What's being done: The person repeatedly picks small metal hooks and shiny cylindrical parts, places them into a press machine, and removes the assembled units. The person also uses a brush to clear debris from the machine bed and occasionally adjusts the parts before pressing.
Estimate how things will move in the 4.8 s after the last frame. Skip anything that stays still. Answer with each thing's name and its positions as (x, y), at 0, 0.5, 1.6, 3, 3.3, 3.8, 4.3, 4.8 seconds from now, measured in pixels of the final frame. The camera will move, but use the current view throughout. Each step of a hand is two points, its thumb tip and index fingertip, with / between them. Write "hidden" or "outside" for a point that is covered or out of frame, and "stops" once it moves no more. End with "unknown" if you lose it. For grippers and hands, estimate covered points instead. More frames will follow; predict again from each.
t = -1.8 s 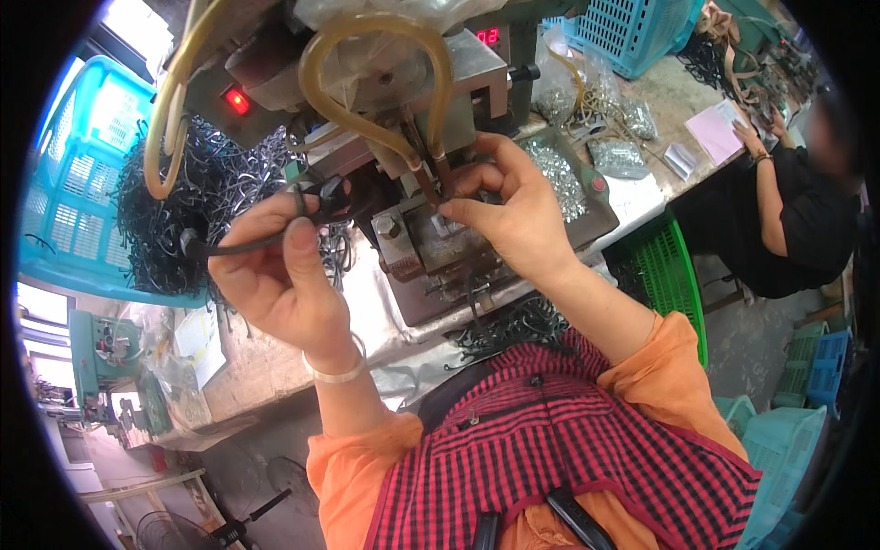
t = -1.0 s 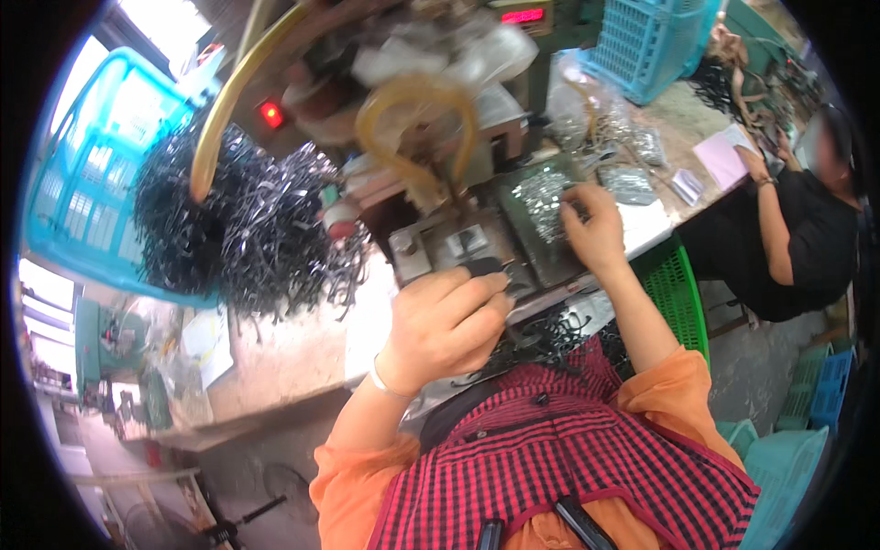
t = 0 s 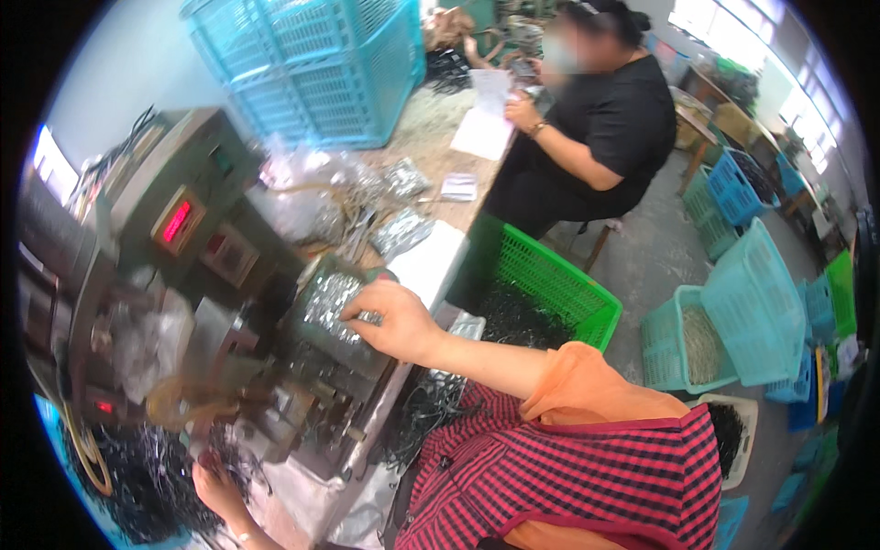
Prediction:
black plastic eyeglass frame: hidden (210, 501) (322, 422) (323, 429) (323, 429) hidden hidden hidden
black plastic eyeglass frame: hidden hidden hidden hidden (208, 480) (217, 470) (205, 466) (319, 435)
left hand: (213, 458)/(208, 453) (191, 510)/(191, 504) (343, 432)/(329, 431) (217, 448)/(212, 444) (193, 486)/(192, 484) (218, 476)/(200, 481) (207, 467)/(195, 468) (337, 439)/(329, 431)
right hand: (355, 323)/(350, 318) (282, 378)/(267, 342) (360, 285)/(353, 270) (353, 311)/(346, 305) (280, 375)/(264, 352) (269, 393)/(255, 346) (284, 394)/(252, 354) (353, 301)/(351, 290)

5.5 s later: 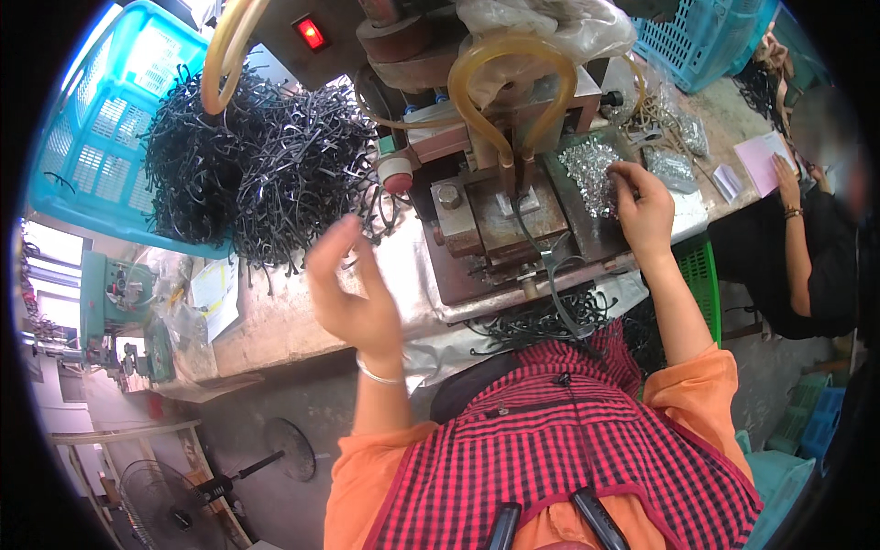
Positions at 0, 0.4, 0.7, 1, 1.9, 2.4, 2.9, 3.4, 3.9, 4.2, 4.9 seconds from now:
black plastic eyeglass frame: hidden hidden hidden (328, 228) (543, 251) (536, 269) (536, 269) (536, 269) hidden hidden hidden
black plastic eyeglass frame: hidden hidden hidden hidden hidden hidden hidden (361, 234) (360, 220) (543, 263) (549, 261)
left hand: (377, 237)/(365, 228) (374, 173)/(369, 173) (346, 189)/(339, 189) (309, 229)/(312, 218) (530, 281)/(556, 273) (395, 272)/(391, 254) (352, 192)/(353, 180) (341, 224)/(348, 222) (382, 219)/(388, 180) (528, 239)/(566, 242) (442, 273)/(455, 261)
right hand: (617, 179)/(616, 171) (603, 182)/(602, 173) (603, 202)/(599, 187) (525, 188)/(535, 143) (616, 183)/(620, 178) (616, 193)/(617, 182) (610, 199)/(610, 189) (528, 186)/(540, 146) (543, 214)/(533, 163) (604, 189)/(609, 179) (614, 192)/(614, 179)

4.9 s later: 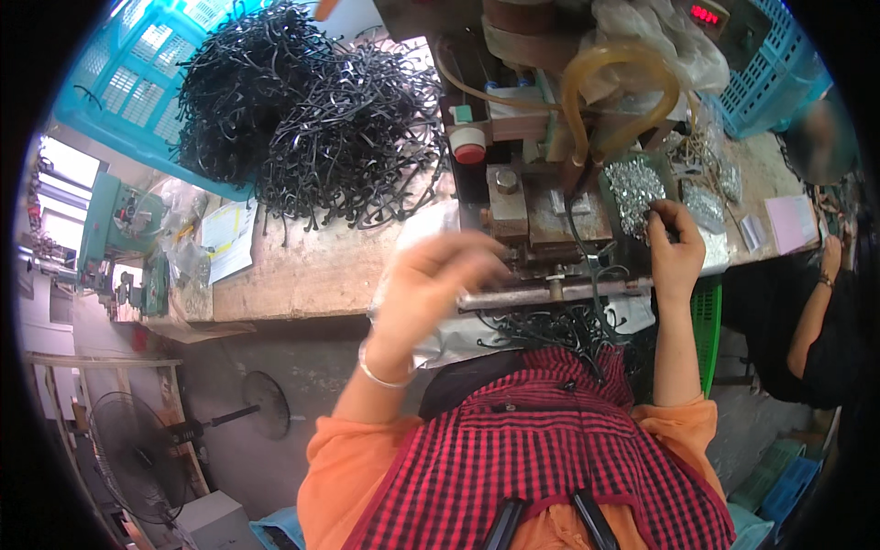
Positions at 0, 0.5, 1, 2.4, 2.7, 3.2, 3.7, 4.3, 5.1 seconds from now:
black plastic eyeglass frame: hidden (410, 199) (379, 201) (592, 268) (592, 268) (592, 268) hidden hidden hidden
black plastic eyeglass frame: hidden hidden hidden hidden hidden (392, 189) (355, 152) (576, 270) (575, 273)
left hand: (483, 256)/(497, 247) (403, 198)/(402, 192) (353, 195)/(340, 187) (390, 218)/(386, 208) (379, 189)/(387, 182) (380, 167)/(389, 165) (413, 131)/(411, 95) (584, 239)/(618, 254) (379, 190)/(385, 177)
right hand: (653, 217)/(656, 206) (663, 230)/(664, 220) (581, 190)/(600, 148) (658, 211)/(661, 203) (639, 204)/(642, 192) (593, 190)/(602, 164) (576, 203)/(588, 151) (658, 200)/(661, 195) (647, 205)/(650, 195)

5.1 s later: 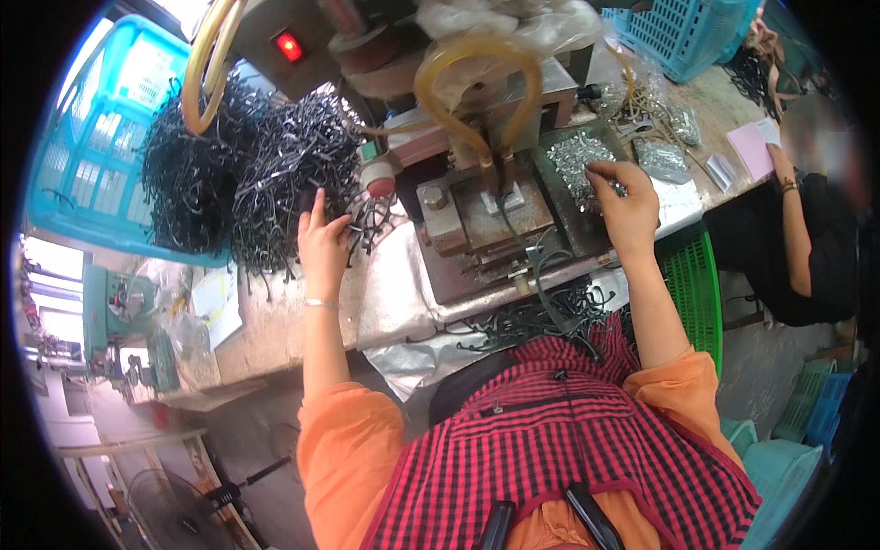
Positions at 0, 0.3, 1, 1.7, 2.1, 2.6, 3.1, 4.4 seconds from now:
black plastic eyeglass frame: hidden (290, 225) (315, 195) (526, 265) (540, 257) (529, 264) (529, 264) hidden
black plastic eyeglass frame: hidden hidden hidden hidden hidden hidden (384, 211) (535, 264)
left hand: (342, 231)/(344, 218) (296, 220)/(305, 227) (288, 200)/(291, 185) (526, 272)/(541, 270) (530, 277)/(540, 269) (350, 276)/(338, 268) (376, 203)/(367, 205) (530, 275)/(542, 275)
right hand: (595, 178)/(597, 167) (592, 194)/(590, 179) (502, 191)/(507, 139) (578, 179)/(580, 170) (602, 169)/(602, 161) (595, 182)/(598, 169) (595, 181)/(595, 169) (595, 188)/(599, 178)

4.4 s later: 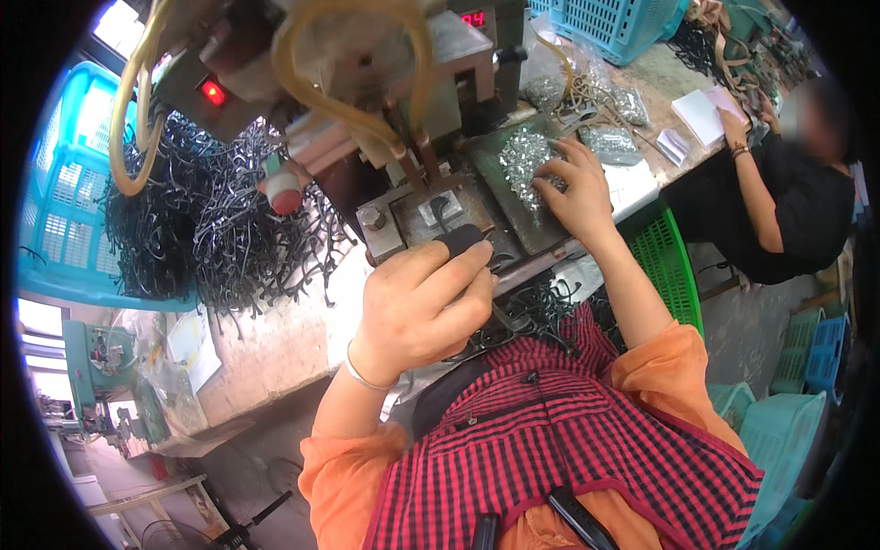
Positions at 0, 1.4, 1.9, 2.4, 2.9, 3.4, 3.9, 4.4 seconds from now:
black plastic eyeglass frame: hidden (295, 259) (244, 205) (480, 265) (478, 264) (478, 264) (478, 264) hidden
black plastic eyeglass frame: hidden hidden hidden hidden hidden hidden (301, 244) (315, 267)
left hand: (479, 280)/(487, 278) (281, 247)/(282, 241) (268, 194)/(250, 179) (465, 244)/(504, 238) (480, 308)/(505, 308) (326, 212)/(318, 214) (284, 233)/(284, 234) (329, 258)/(315, 253)
right hand: (542, 184)/(545, 173) (484, 186)/(476, 161) (444, 203)/(446, 143) (550, 177)/(552, 167) (541, 162)/(541, 151) (540, 172)/(541, 162) (462, 185)/(464, 142) (461, 207)/(456, 151)

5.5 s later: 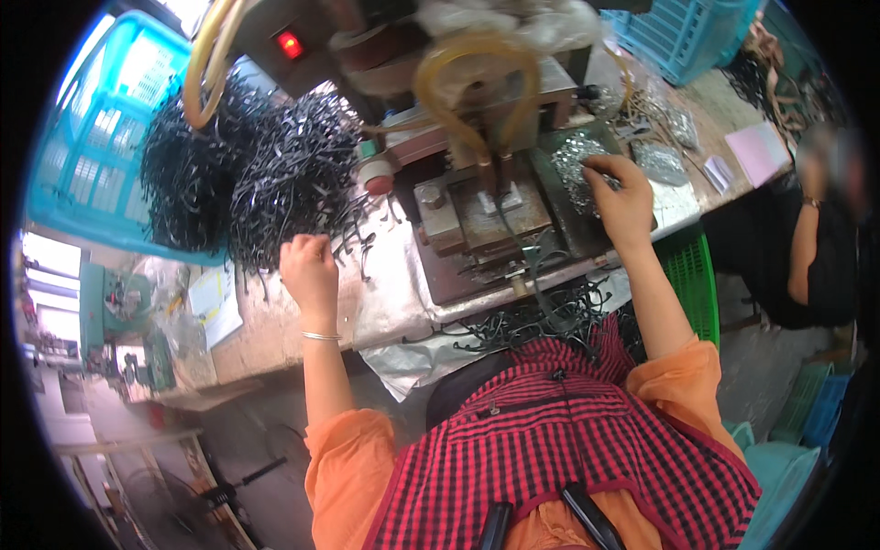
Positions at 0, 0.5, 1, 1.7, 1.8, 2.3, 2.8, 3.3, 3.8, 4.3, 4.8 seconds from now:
black plastic eyeglass frame: hidden (344, 236) (311, 169) (543, 260) (541, 258) (534, 257) (534, 257) (534, 257) hidden hidden hidden
black plastic eyeglass frame: hidden hidden hidden hidden hidden hidden (323, 234) (335, 229) (522, 267) (537, 263) (520, 263)
left hand: (324, 245)/(325, 243) (333, 229)/(333, 223) (322, 164)/(312, 134) (518, 233)/(559, 234) (517, 233)/(558, 235) (367, 272)/(372, 260) (330, 243)/(333, 237) (317, 222)/(325, 222) (529, 275)/(530, 273) (536, 282)/(539, 273) (363, 237)/(372, 225)
right hand: (588, 173)/(590, 162) (564, 185)/(564, 166) (499, 186)/(509, 132) (605, 179)/(610, 173) (606, 175)/(609, 170) (620, 180)/(621, 169) (613, 202)/(612, 188) (504, 186)/(508, 143) (581, 187)/(582, 170) (598, 180)/(598, 172) (591, 181)/(593, 171)

